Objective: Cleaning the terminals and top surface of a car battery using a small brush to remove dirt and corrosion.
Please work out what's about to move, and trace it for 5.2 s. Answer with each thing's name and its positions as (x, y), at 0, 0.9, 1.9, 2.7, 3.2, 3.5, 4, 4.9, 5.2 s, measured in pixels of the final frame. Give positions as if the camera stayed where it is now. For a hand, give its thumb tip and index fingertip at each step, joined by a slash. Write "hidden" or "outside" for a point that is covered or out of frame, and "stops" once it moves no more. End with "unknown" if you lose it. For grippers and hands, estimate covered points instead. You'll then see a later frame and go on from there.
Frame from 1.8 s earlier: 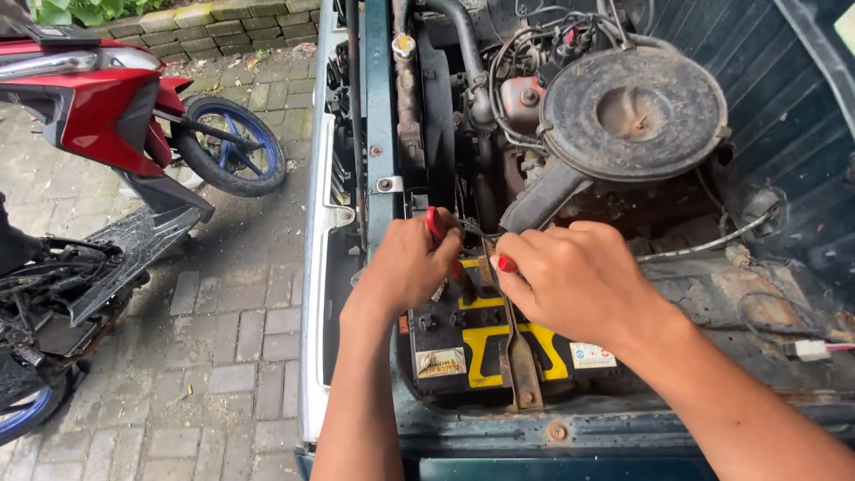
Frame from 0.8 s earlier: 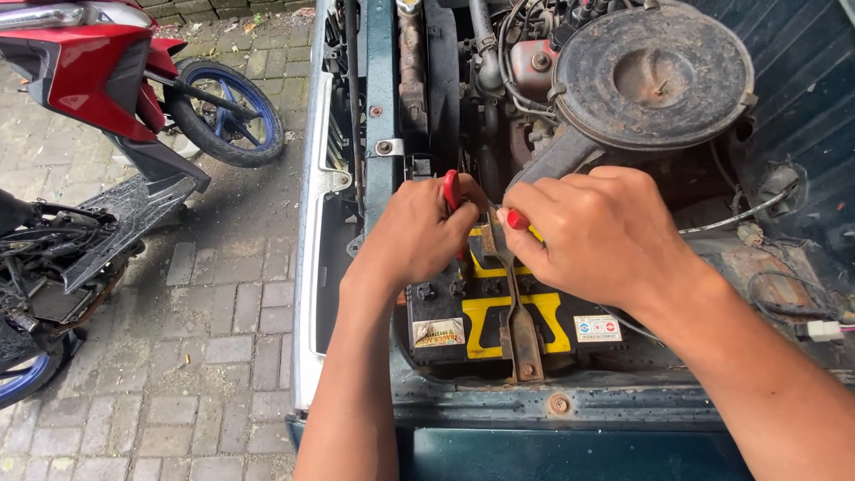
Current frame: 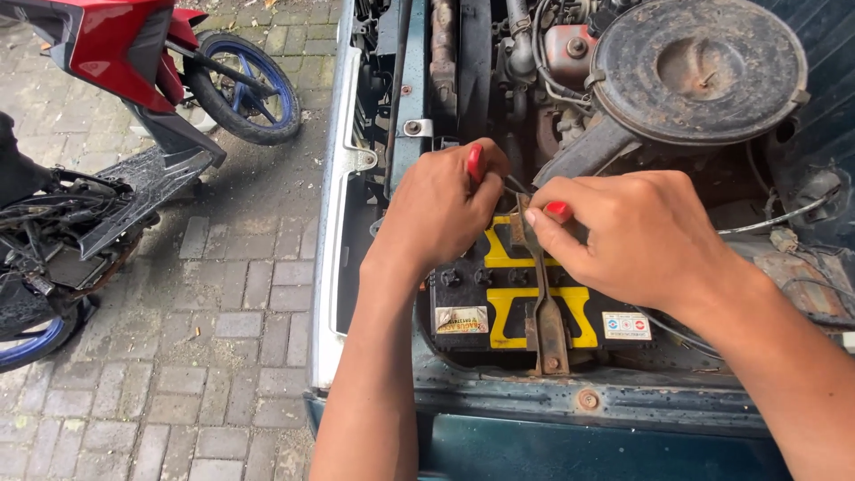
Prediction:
red-handled brush with dark bristles: (474, 174) (442, 147) (433, 144) (434, 147) (431, 146) (435, 146) (451, 155) (443, 152) (431, 148)
wooden brush with red tip and pale bristles: (545, 210) (515, 262) (504, 220) (529, 213) (583, 160) (562, 181) (530, 210) (507, 214) (514, 202)
left hand: (490, 174)/(492, 187) (461, 152)/(475, 154) (458, 119)/(477, 125) (460, 133)/(479, 135) (463, 118)/(458, 132) (467, 123)/(449, 158) (474, 131)/(450, 191) (467, 113)/(450, 167) (477, 113)/(456, 135)
right hand: (540, 213)/(540, 215) (533, 269)/(500, 273) (512, 235)/(498, 232) (531, 222)/(527, 225) (587, 143)/(560, 165) (548, 181)/(542, 181) (519, 200)/(511, 221) (506, 217)/(490, 224) (509, 196)/(505, 205)

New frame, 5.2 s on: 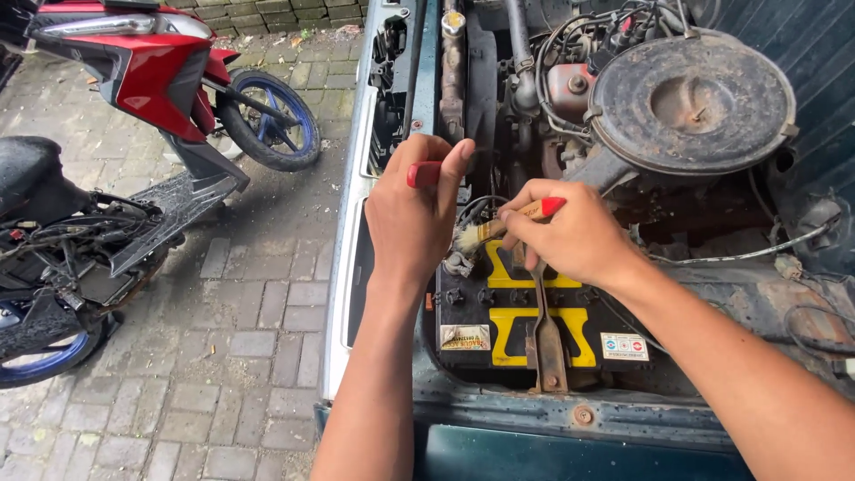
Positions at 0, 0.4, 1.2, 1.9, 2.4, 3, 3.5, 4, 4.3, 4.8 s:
red-handled brush with dark bristles: (427, 175) (445, 176) (460, 193) (459, 205) (462, 209) (463, 203) (479, 206) (475, 201) (474, 200) (475, 213)
wooden brush with red tip and pale bristles: (505, 223) (499, 231) (525, 222) (529, 224) (524, 224) (522, 222) (532, 219) (525, 217) (524, 224) (541, 230)
left hand: (467, 146)/(450, 163) (478, 153)/(467, 165) (474, 180)/(454, 221) (487, 197)/(469, 232) (502, 212)/(470, 233) (509, 196)/(475, 237) (505, 207)/(478, 237) (494, 193)/(470, 229) (488, 194)/(471, 229) (491, 210)/(460, 241)
right hand: (501, 218)/(497, 227) (503, 227)/(501, 229) (519, 216)/(523, 232) (526, 218)/(523, 238) (523, 221)/(523, 241) (523, 220)/(520, 231) (526, 215)/(517, 223) (523, 212)/(517, 221) (515, 217)/(514, 227) (539, 231)/(528, 230)

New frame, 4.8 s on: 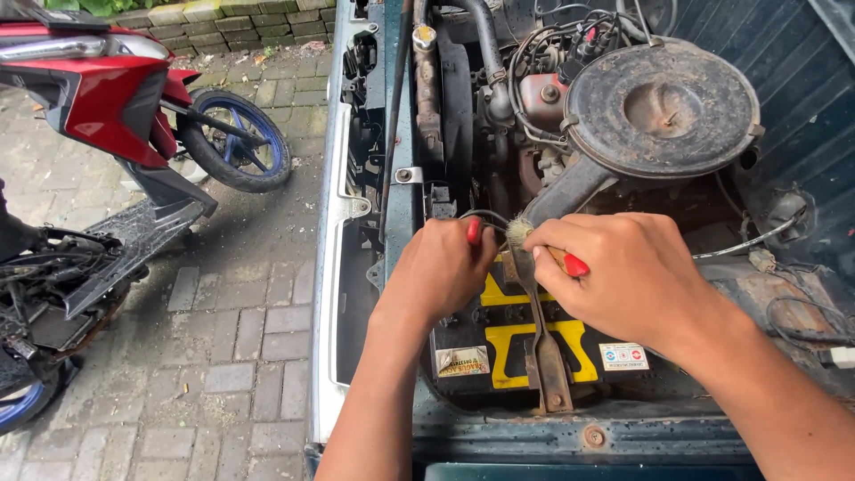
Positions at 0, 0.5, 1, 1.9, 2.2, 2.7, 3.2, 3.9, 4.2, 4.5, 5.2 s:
red-handled brush with dark bristles: (473, 234) (472, 227) (466, 225) (473, 233) (486, 257) (479, 266) (479, 266) (442, 237) (432, 222) (431, 219) (448, 191)
wooden brush with red tip and pale bristles: (545, 249) (550, 247) (545, 249) (550, 240) (545, 244) (559, 236) (570, 236) (584, 288) (576, 274) (500, 303) (475, 326)
left hand: (489, 229)/(459, 264) (499, 218)/(468, 247) (494, 219)/(481, 262) (488, 210)/(490, 263) (503, 245)/(491, 289) (491, 246)/(489, 278) (492, 271)/(497, 267) (461, 228)/(469, 251) (461, 213)/(454, 252) (465, 202)/(436, 241) (481, 173)/(469, 212)
right hand: (544, 250)/(531, 249) (552, 245)/(554, 255) (544, 248)/(551, 258) (551, 233)/(567, 260) (548, 244)/(564, 265) (561, 234)/(558, 243) (571, 232)/(553, 234) (589, 309)/(559, 315) (575, 280)/(558, 285) (504, 314)/(485, 320) (485, 336)/(482, 349)

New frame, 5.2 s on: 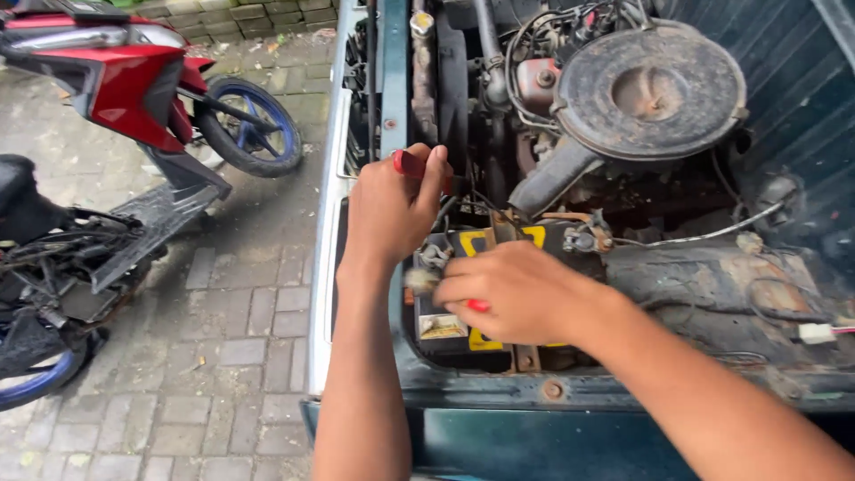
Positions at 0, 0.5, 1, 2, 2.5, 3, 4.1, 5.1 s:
red-handled brush with dark bristles: (418, 168) (428, 196) (404, 164) (417, 178) (416, 178) (417, 181) (416, 181) (403, 179)
wooden brush with red tip and pale bristles: (445, 291) (448, 291) (435, 291) (485, 251) (487, 212) (493, 244) (489, 241) (490, 236)
left hand: (446, 152)/(439, 188) (454, 171)/(440, 221) (432, 146)/(396, 207) (454, 165)/(420, 211) (450, 161)/(425, 214) (453, 164)/(428, 209) (449, 165)/(427, 210) (434, 162)/(420, 209)
right hand: (452, 299)/(452, 312) (458, 291)/(450, 315) (431, 312)/(428, 306) (477, 244)/(502, 269) (485, 216)/(482, 226) (487, 242)/(506, 266) (492, 237)/(508, 266) (489, 237)/(498, 270)

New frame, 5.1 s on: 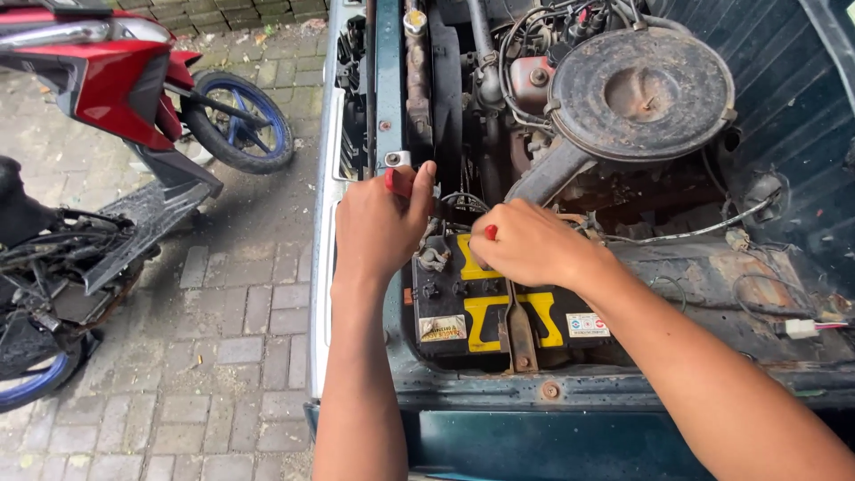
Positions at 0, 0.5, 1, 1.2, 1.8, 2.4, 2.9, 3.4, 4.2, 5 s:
red-handled brush with dark bristles: (399, 186) (410, 191) (416, 191) (419, 192) (426, 192) (442, 202) (420, 204) (443, 245) (447, 225) (445, 220)
wooden brush with red tip and pale bristles: (485, 239) (489, 236) (485, 238) (492, 228) (484, 236) (573, 181) (552, 201) (531, 219) (529, 223) (535, 217)
left hand: (430, 169)/(416, 214) (444, 178)/(424, 219) (449, 179)/(433, 218) (450, 180)/(434, 223) (454, 175)/(440, 218) (458, 174)/(462, 215) (451, 196)/(430, 232) (463, 226)/(457, 264) (472, 215)/(467, 244) (470, 217)/(460, 237)
right hand: (484, 241)/(493, 272) (490, 231)/(502, 262) (485, 238)/(480, 254) (490, 220)/(504, 254) (484, 239)/(504, 271) (573, 178)/(549, 199) (548, 195)/(535, 214) (530, 206)/(541, 237) (525, 213)/(528, 235) (530, 209)/(534, 231)

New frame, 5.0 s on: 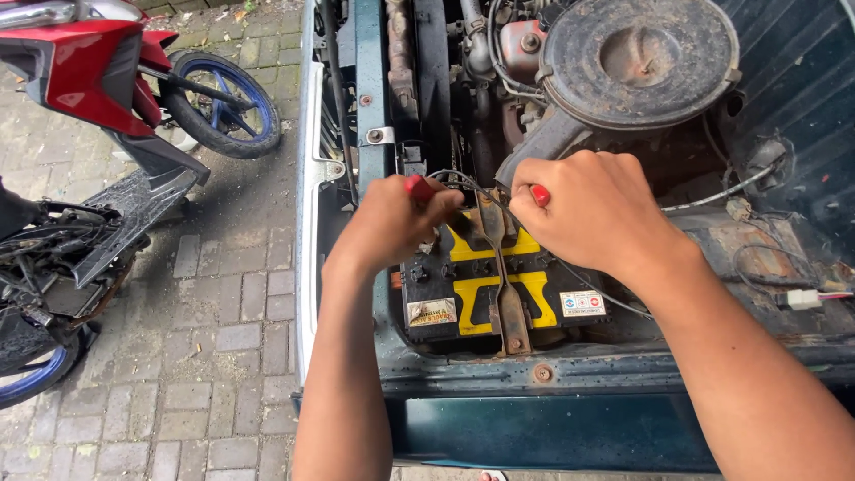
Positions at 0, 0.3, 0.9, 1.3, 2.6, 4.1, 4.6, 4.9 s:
red-handled brush with dark bristles: (436, 200) (454, 225) (431, 212) (446, 230) (424, 180) (423, 189) (416, 177) (397, 175)
wooden brush with red tip and pale bristles: (532, 194) (527, 195) (539, 224) (552, 229) (553, 218) (547, 267) (454, 211) (469, 191)
left hand: (461, 196)/(452, 218) (487, 229)/(478, 238) (453, 205)/(450, 224) (468, 237)/(470, 226) (452, 166)/(438, 200) (447, 177)/(419, 224) (426, 149)/(414, 196) (407, 144)/(401, 193)
right hand: (526, 185)/(530, 209) (524, 184)/(528, 209) (539, 223)/(520, 243) (562, 243)/(548, 259) (554, 228)/(535, 236) (541, 274)/(533, 299) (461, 219)/(455, 210) (463, 208)/(457, 204)

